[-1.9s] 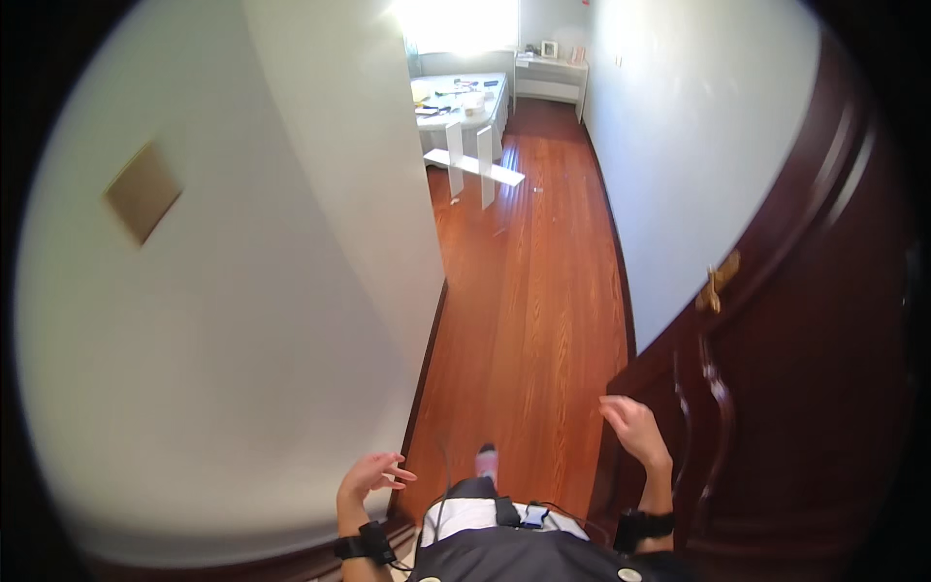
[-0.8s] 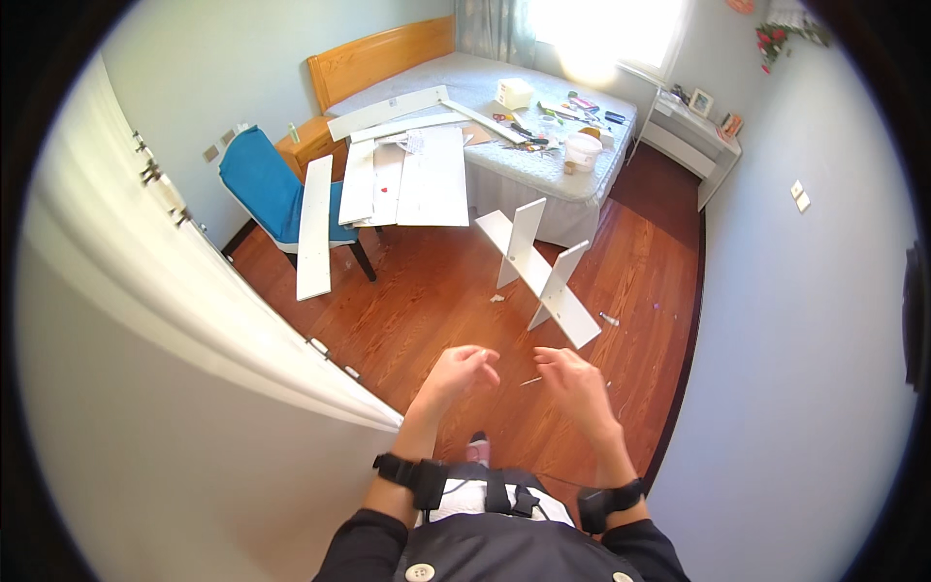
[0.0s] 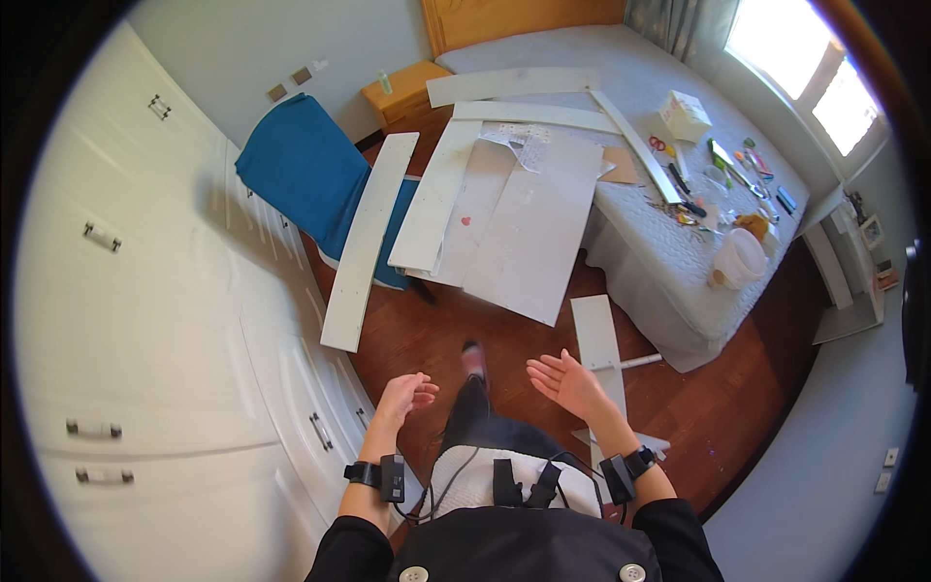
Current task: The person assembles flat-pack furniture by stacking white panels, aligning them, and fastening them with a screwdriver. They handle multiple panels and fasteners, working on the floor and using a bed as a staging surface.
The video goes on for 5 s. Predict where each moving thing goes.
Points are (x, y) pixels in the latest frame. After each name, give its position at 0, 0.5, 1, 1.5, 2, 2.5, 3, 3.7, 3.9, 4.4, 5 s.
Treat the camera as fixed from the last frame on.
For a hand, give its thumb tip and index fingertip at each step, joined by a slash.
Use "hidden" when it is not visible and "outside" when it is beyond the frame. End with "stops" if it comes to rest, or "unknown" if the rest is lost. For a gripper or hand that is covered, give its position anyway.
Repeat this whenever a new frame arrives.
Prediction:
large thin white panel with torn paper: (535, 233) (535, 233) (541, 225) (541, 185) (577, 203) (698, 221) (602, 192) (545, 141) (555, 150) (595, 70) (604, 56)
thin white panel with red sticker: (474, 211) (474, 211) (474, 211) (474, 211) (474, 211) (507, 178) (495, 136) stops
small glossy white panel: hidden hidden hidden hidden (542, 184) (542, 184) hidden hidden hidden hidden (601, 159)
left hand: (423, 373)/(432, 379) (455, 284)/(453, 311) (462, 293)/(462, 311) (502, 200)/(515, 214) (493, 228)/(481, 214) (496, 232)/(481, 218) (502, 198)/(490, 208) (472, 146)/(481, 159) (473, 144)/(463, 154) (591, 53)/(601, 49) (536, 28)/(542, 31)
right hand: (565, 350)/(542, 357) (512, 320)/(491, 340) (506, 298)/(488, 308) (526, 271)/(514, 277) (626, 259)/(617, 266) (829, 189)/(815, 194) (676, 177)/(669, 203) (550, 148)/(543, 154) (604, 159)/(588, 157) (582, 92)/(584, 104) (575, 170)/(574, 177)

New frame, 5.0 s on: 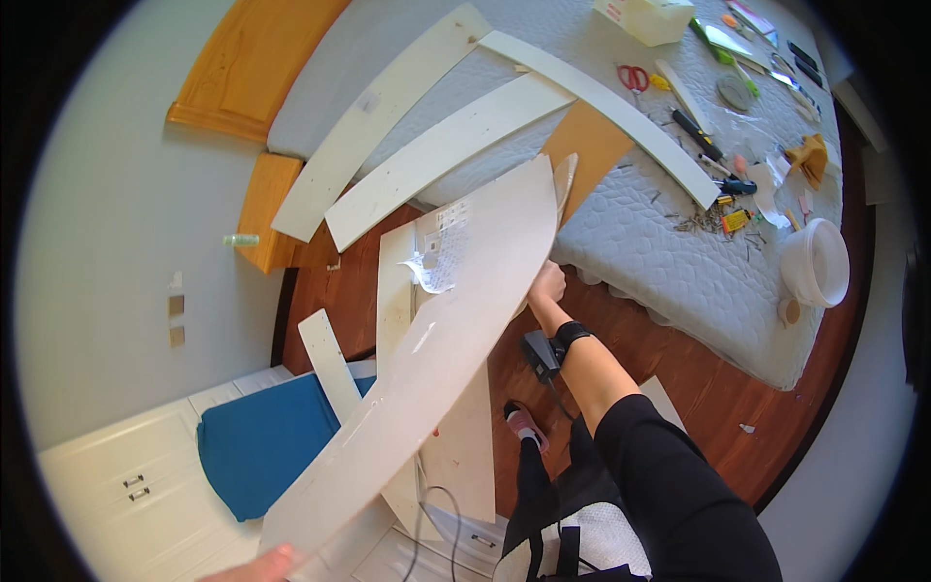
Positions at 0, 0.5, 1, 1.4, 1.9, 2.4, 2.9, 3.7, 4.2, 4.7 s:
large thin white panel with torn paper: (436, 342) (402, 337) (315, 336) (456, 346) (467, 349) (446, 369) (508, 380) (540, 323) (479, 311) (470, 326)
wide white board with holes: (394, 313) (394, 313) (394, 313) (394, 313) (394, 313) (394, 313) (394, 313) (394, 313) (358, 332) (329, 366)
thin brown panel: (589, 150) (577, 182) (560, 207) (557, 193) (638, 163) (552, 310) (449, 340) (476, 332) (445, 342) (409, 378)
small glossy white panel: (560, 196) (558, 245) (595, 256) (587, 248) (613, 256) (503, 380) (469, 344) (489, 344) (452, 347) (455, 379)
left hand: (282, 578)/(284, 562) (153, 522)/(155, 513) (231, 559)/(232, 553) (458, 544)/(446, 530) (499, 471)/(479, 451) (480, 485)/(460, 469) (483, 489)/(458, 474) (383, 372)/(370, 372) (386, 334)/(398, 356) (386, 401)/(399, 425)
right hand: (533, 263)/(537, 267) (538, 281)/(547, 287) (611, 258)/(611, 260) (606, 254)/(611, 262) (716, 119)/(706, 110) (490, 170)/(495, 180) (479, 286)/(492, 286) (541, 318)/(543, 311) (514, 302)/(515, 312) (503, 384)/(504, 389)

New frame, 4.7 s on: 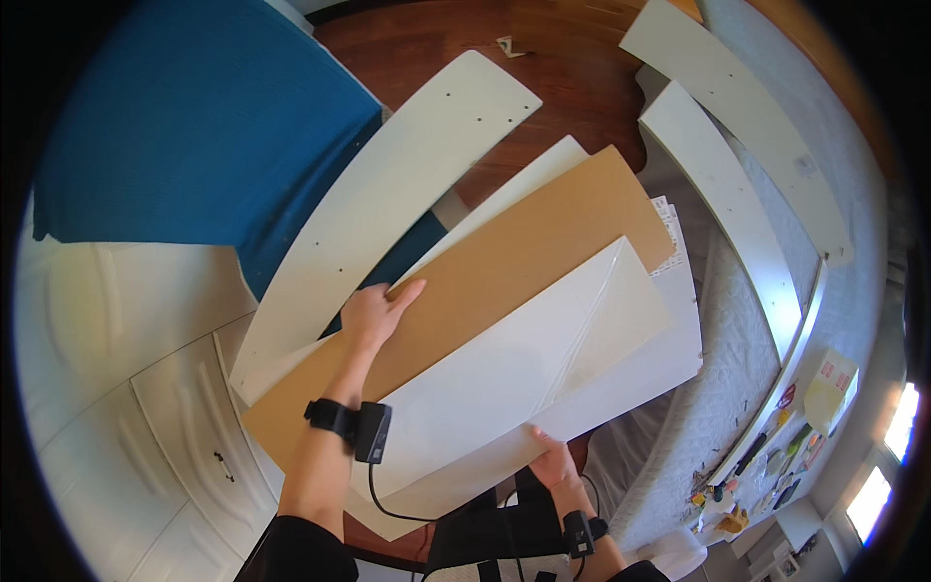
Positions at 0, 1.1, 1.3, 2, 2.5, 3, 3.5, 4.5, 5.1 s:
large thin white panel with torn paper: (618, 386) (607, 372) (598, 378) (609, 374) (636, 362) (648, 348) (610, 362) (530, 288) (530, 231)
wide white board with holes: (495, 207) (472, 235) (469, 240) (487, 256) (544, 125) (473, 246) (455, 261) (362, 172) (303, 221)
long white board with holes: (364, 211) (364, 211) (364, 211) (347, 260) (358, 343) (533, 384) (516, 396) (440, 328) (422, 286)
thin brown panel: (465, 279) (476, 303) (470, 310) (488, 349) (443, 404) (494, 304) (482, 319) (399, 227) (370, 205)
small glossy white panel: (516, 364) (528, 375) (524, 379) (529, 391) (541, 382) (576, 290) (526, 285) (402, 275) (373, 255)
left hand: (426, 284)/(389, 310) (343, 298)/(342, 310) (276, 313)/(279, 319) (209, 339)/(220, 363) (200, 375)/(217, 407) (337, 388)/(337, 393) (344, 343)/(355, 366) (255, 290)/(252, 288) (260, 271)/(254, 247)
right hand: (542, 425)/(528, 418) (566, 394)/(539, 387) (576, 390)/(543, 381) (584, 393)/(549, 386) (594, 385)/(559, 377) (596, 386)/(564, 375) (604, 403)/(574, 389) (592, 301)/(587, 299) (560, 255)/(559, 256)

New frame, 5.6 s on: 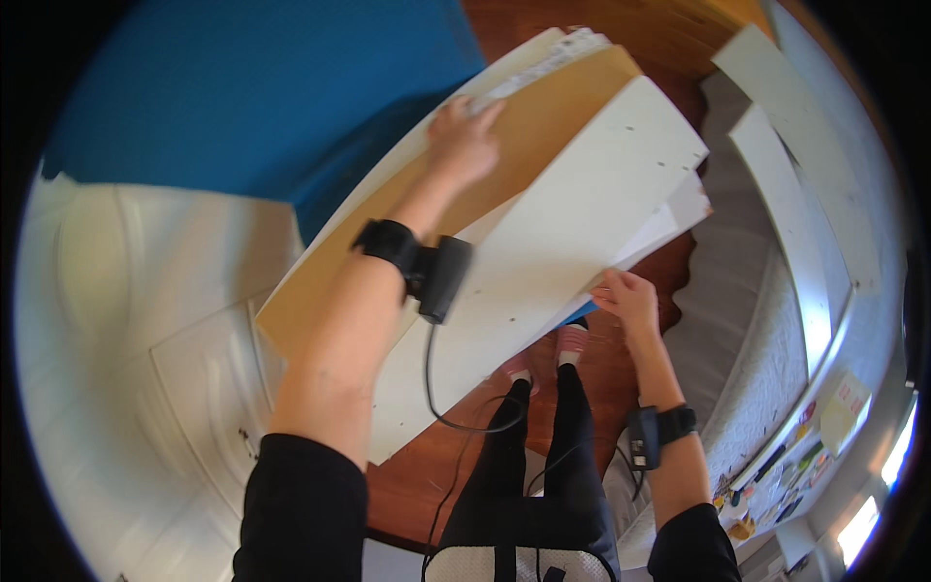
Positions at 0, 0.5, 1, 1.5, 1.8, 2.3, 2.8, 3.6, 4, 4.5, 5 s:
large thin white panel with torn paper: (662, 226) (652, 227) (613, 252) (686, 231) (686, 231) hidden hidden hidden hidden hidden hidden
wide white board with holes: (436, 116) (427, 142) (427, 142) (427, 142) (427, 142) (427, 142) (427, 142) (427, 142) (427, 142) hidden hidden
long white board with holes: (516, 269) (509, 303) (482, 262) (496, 238) stops
long white board with holes: (793, 226) (793, 226) (793, 226) (793, 226) (793, 226) (795, 239) (773, 286) (480, 235) (501, 173) (501, 173) hidden
narrow white rail: (807, 386) (807, 386) (807, 386) (807, 386) (807, 386) (807, 386) (807, 386) (807, 386) (807, 386) (807, 386) (812, 359)
left hand: (485, 137)/(499, 103) (398, 425)/(429, 417) (345, 384)/(372, 384) (427, 369)/(435, 375) (662, 282)/(662, 295) (752, 200)/(738, 198) (687, 299)/(659, 278) (344, 381)/(355, 373) (404, 355)/(414, 354) (771, 146)/(768, 128) (860, 222)/(865, 203)
right hand: (608, 270)/(599, 276) (570, 280)/(574, 298) (551, 260)/(550, 280) (667, 296)/(652, 308) (778, 298)/(758, 294) (779, 312)/(757, 314) (761, 365)/(751, 360) (578, 217)/(569, 217) (593, 236)/(587, 265) (784, 355)/(775, 359) (796, 361)/(815, 369)

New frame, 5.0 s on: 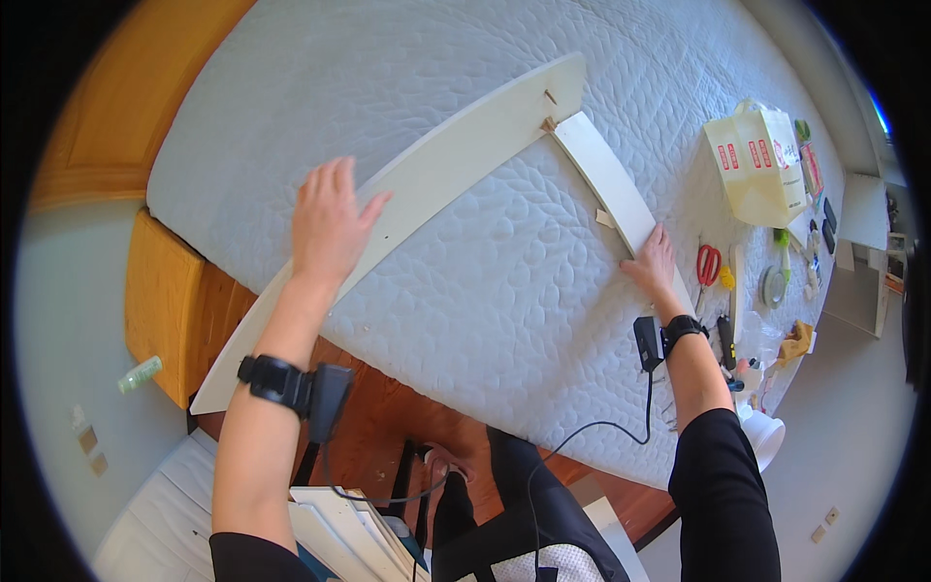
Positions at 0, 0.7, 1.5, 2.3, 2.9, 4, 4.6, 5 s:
white board with square sticker: (393, 196) (416, 210) (475, 349) (602, 398) (598, 396) (591, 404) stops
narrow white rail: (640, 233) (682, 287) (603, 525) (606, 564) (652, 557) outside (709, 571) (739, 494)
left hand: (384, 192)/(350, 162) (446, 187)/(409, 179) (528, 334)/(490, 329) (633, 392)/(644, 373) (627, 389)/(643, 372) (616, 372)/(631, 362) (615, 381)/(634, 368) (614, 382)/(635, 369)
right hand: (627, 261)/(660, 222) (673, 306)/(701, 263) (571, 558)/(611, 537) outside/(591, 571) (622, 577)/(632, 546) outside outside (825, 455)/(823, 471)

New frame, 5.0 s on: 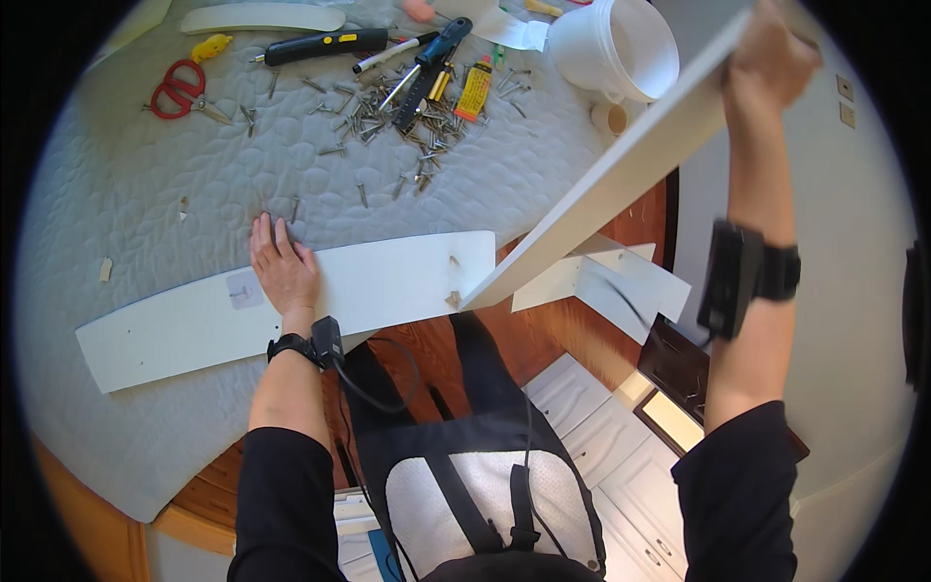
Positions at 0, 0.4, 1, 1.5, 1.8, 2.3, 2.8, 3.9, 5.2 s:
white board with square sticker: (291, 298) (283, 306) (292, 302) (315, 291) (284, 304) (284, 304) (284, 304) (284, 304) (311, 356)
narrow white rail: (618, 175) (531, 141) (637, 266) (682, 361) (656, 347) outside (411, 536) (396, 521) (396, 521)
left hand: (295, 244)/(280, 218) (295, 247)/(280, 219) (292, 247)/(279, 220) (283, 240)/(267, 222) (541, 408)/(519, 367) (516, 533)/(462, 549) (470, 496)/(461, 517) (418, 462)/(408, 462) (454, 377)/(434, 357)
right hand: outside/(782, 17) outside (796, 210)/(786, 205) (781, 408)/(775, 401) (805, 354)/(796, 325) outside (380, 529)/(383, 519) (511, 255)/(511, 252) (478, 339)/(474, 322)

